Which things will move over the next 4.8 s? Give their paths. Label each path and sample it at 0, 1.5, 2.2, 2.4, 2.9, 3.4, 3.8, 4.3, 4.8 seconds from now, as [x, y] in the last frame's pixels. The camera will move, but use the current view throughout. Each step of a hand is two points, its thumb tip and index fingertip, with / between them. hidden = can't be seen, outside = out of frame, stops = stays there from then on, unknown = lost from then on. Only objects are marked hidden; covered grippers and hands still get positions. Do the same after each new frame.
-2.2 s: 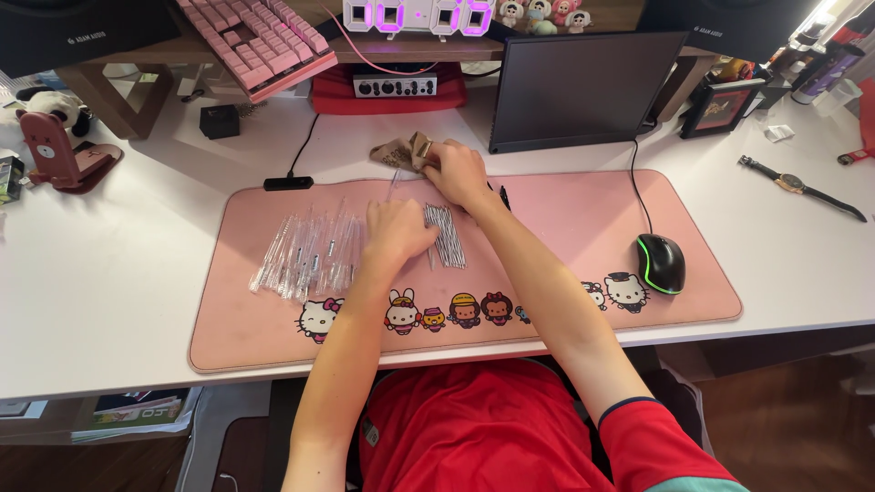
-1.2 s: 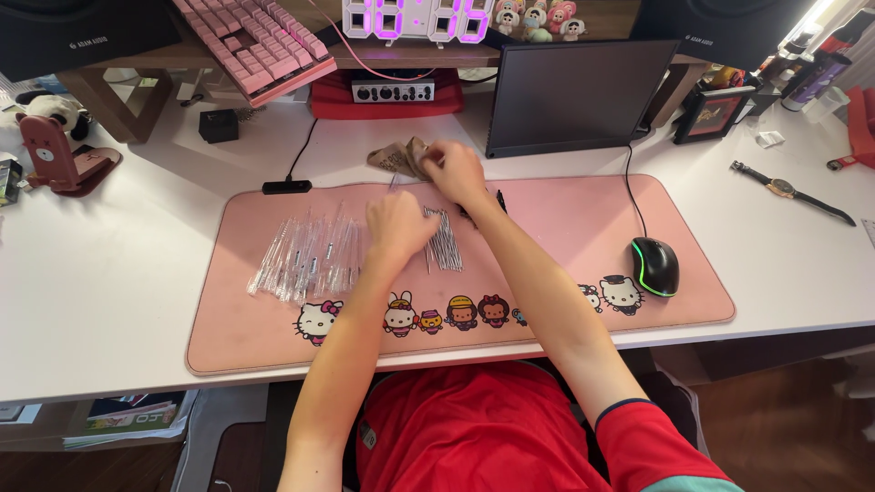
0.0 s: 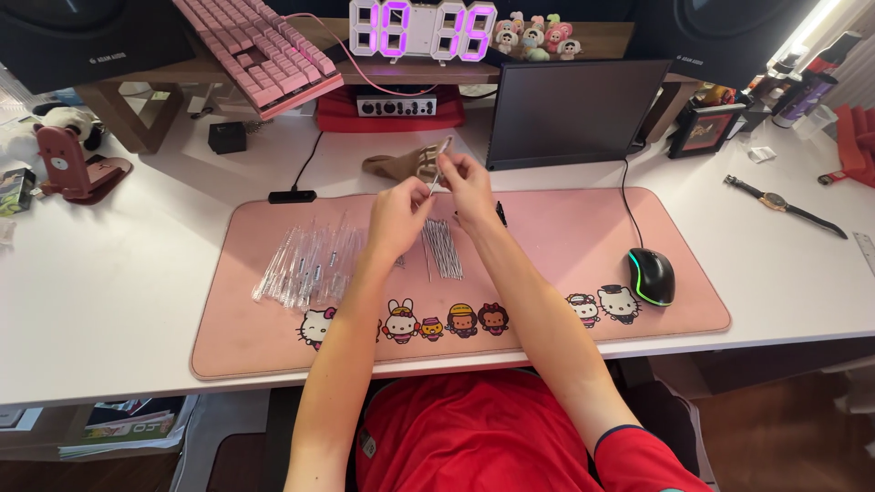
brown cloth: [413, 164] [411, 164] [411, 164] [413, 163] [419, 164] [422, 166] [426, 163] stops
thin white pen refill: [439, 167] [435, 168] [435, 170] [437, 171] [442, 170] [438, 187] [436, 186] [416, 169] [412, 175]
left hand: [434, 201]/[428, 197] [429, 190]/[427, 188] [432, 198]/[428, 188] [433, 198]/[426, 193] [438, 199]/[433, 200] [426, 193]/[451, 178] [433, 193]/[449, 182] [426, 172]/[431, 165] [419, 172]/[410, 165]

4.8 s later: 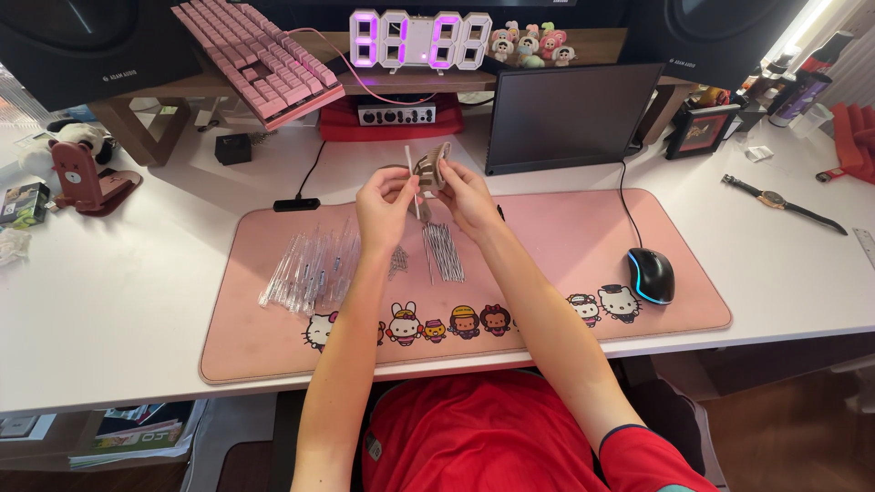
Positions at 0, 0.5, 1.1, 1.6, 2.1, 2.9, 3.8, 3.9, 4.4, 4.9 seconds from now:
thin white pen refill: [412, 180] [424, 189] [429, 177] [435, 179] [413, 170] [431, 178] [436, 182] stops
left hand: [418, 177]/[410, 171] [430, 188]/[427, 184] [430, 195]/[425, 187] [427, 192]/[427, 180] [406, 182]/[398, 175] [430, 193]/[425, 187] [427, 199]/[426, 192] stops
right hand: [438, 158]/[432, 161] [426, 169]/[422, 174] [426, 166]/[427, 176] [443, 156]/[442, 169] [454, 149]/[450, 158] [429, 168]/[429, 180] [443, 155]/[440, 169] [452, 155]/[449, 166] [431, 168]/[429, 175] [441, 161]/[440, 174]

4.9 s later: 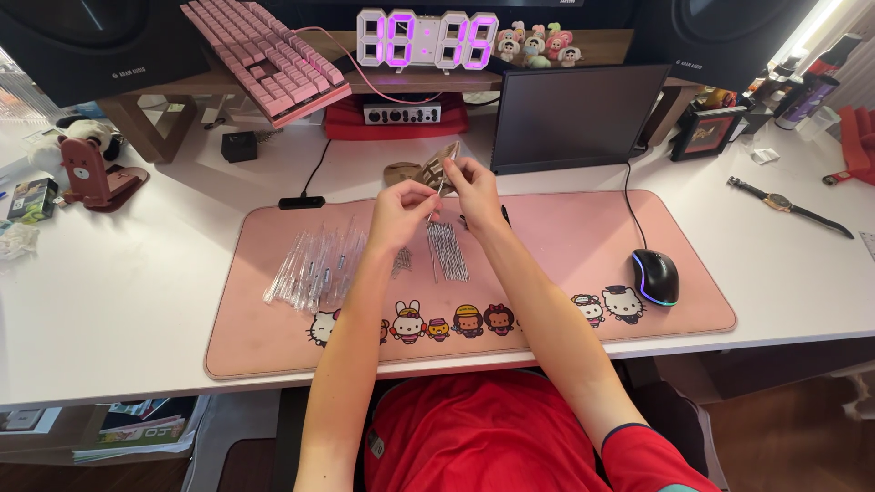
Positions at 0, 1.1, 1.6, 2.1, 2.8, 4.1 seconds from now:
brown cloth: [428, 171] [405, 174] [424, 182] stops
thin white pen refill: [444, 178] [400, 168] [432, 182] [471, 181] [488, 165] [494, 163]
clear plastic pen barrel: hidden hidden hidden hidden [397, 184] [438, 218]
left hand: [439, 199]/[437, 191] [401, 177]/[398, 174] [430, 194]/[425, 186] [405, 215]/[397, 203] [404, 193]/[402, 184] [439, 223]/[447, 206]
right hand: [447, 161]/[446, 174] [407, 193]/[417, 192] [434, 169]/[427, 174] [475, 166]/[474, 165] [487, 162]/[489, 153] [509, 154]/[520, 140]

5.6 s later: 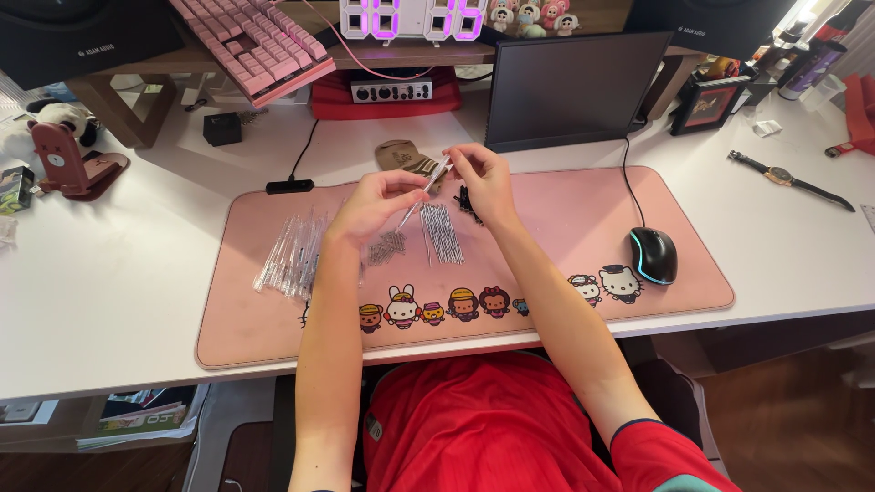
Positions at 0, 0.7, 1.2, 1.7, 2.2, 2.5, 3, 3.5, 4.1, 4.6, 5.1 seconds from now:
clear plastic pen barrel: [425, 190] [427, 195] [414, 201] [410, 227] [410, 235] stops
small black pen clicker: hidden hidden hidden hidden hidden hidden hidden [418, 166] [380, 149] [415, 156] [418, 159]
left hand: [425, 196]/[427, 180] [428, 204]/[428, 184] [421, 190]/[417, 183] [416, 216]/[408, 194] [417, 224]/[407, 205] [419, 221]/[407, 203] [413, 196]/[399, 195] [413, 172]/[419, 182] [381, 162]/[393, 164] [418, 164]/[419, 179] [423, 167]/[422, 176]
right hand: [454, 151]/[444, 153] [439, 162]/[431, 153] [433, 169]/[430, 142] [473, 143]/[471, 127] [460, 160]/[462, 158] [458, 198]/[462, 191] [459, 185]/[461, 187] [424, 150]/[419, 150] [427, 149]/[429, 144] [429, 146]/[429, 144] [430, 149]/[424, 156]

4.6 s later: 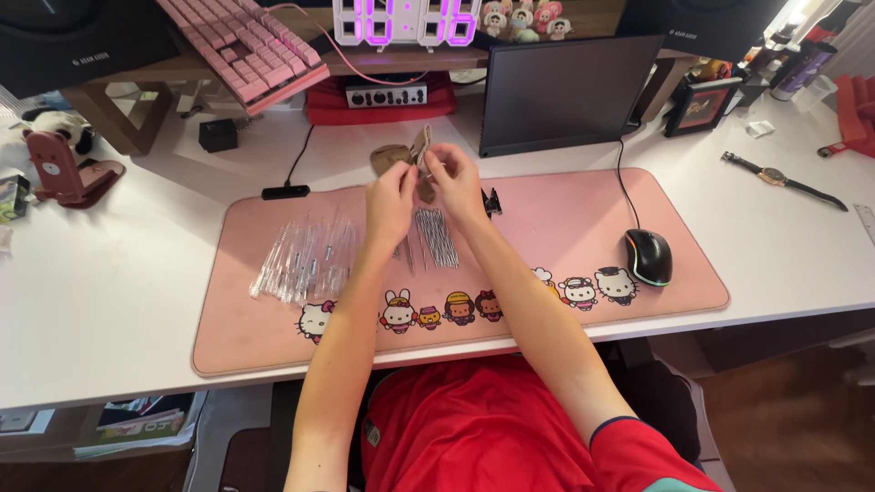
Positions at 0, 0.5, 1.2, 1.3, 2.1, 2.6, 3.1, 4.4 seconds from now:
left hand: [416, 169]/[417, 184] [421, 171]/[420, 181] [417, 170]/[418, 177] [415, 169]/[418, 177] [419, 167]/[418, 163] [411, 163]/[411, 157] [412, 160]/[410, 155] [424, 172]/[415, 169]

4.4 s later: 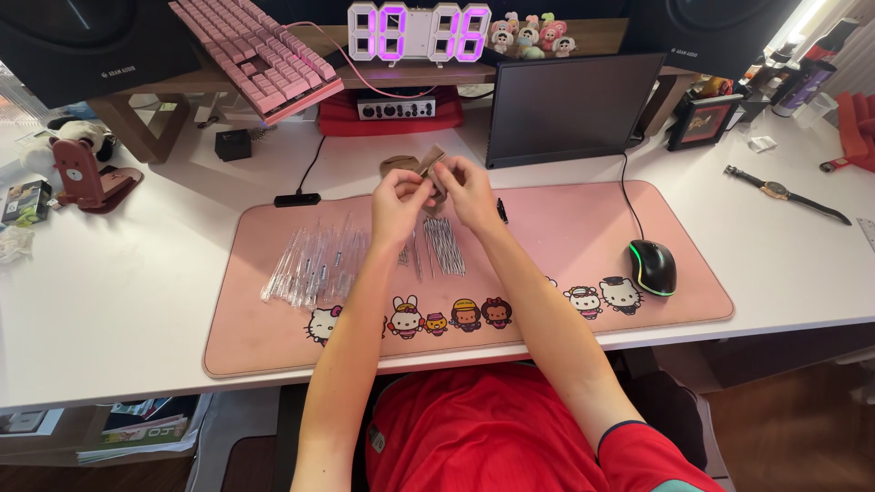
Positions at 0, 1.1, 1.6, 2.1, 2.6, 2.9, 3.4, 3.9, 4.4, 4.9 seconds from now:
right hand: [434, 165]/[436, 175] [435, 165]/[437, 179] [436, 162]/[436, 176] [439, 160]/[437, 175] [438, 157]/[433, 165] [434, 164]/[428, 166] [449, 154]/[440, 170] [444, 156]/[439, 175] [436, 165]/[436, 178] [432, 165]/[433, 176]

